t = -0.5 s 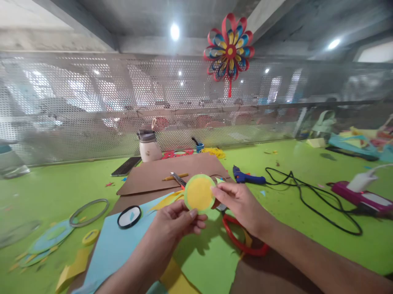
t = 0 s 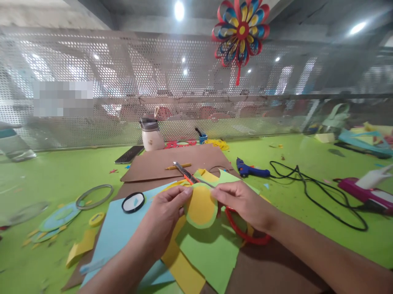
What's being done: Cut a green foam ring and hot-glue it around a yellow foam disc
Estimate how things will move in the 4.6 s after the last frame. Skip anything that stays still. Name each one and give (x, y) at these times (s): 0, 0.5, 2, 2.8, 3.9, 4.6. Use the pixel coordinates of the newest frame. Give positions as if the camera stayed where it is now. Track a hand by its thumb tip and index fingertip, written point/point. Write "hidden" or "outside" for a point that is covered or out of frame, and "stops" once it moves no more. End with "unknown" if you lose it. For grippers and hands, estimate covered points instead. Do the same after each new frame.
yellow foam disc with green rim: (201, 206) (202, 209) (195, 214) (185, 205) stops
blue hot glue gun: (251, 170) (251, 170) (251, 170) hidden (251, 151) (236, 185)
left hand: (194, 190)/(202, 191) (196, 193)/(204, 196) (204, 198)/(209, 189) (196, 192)/(198, 188) (190, 188)/(192, 184) (192, 189)/(196, 187)
right hand: (211, 190)/(213, 209) (213, 190)/(210, 203) (203, 209)/(211, 214) (232, 165)/(232, 172) (251, 159)/(246, 164) (239, 195)/(234, 199)

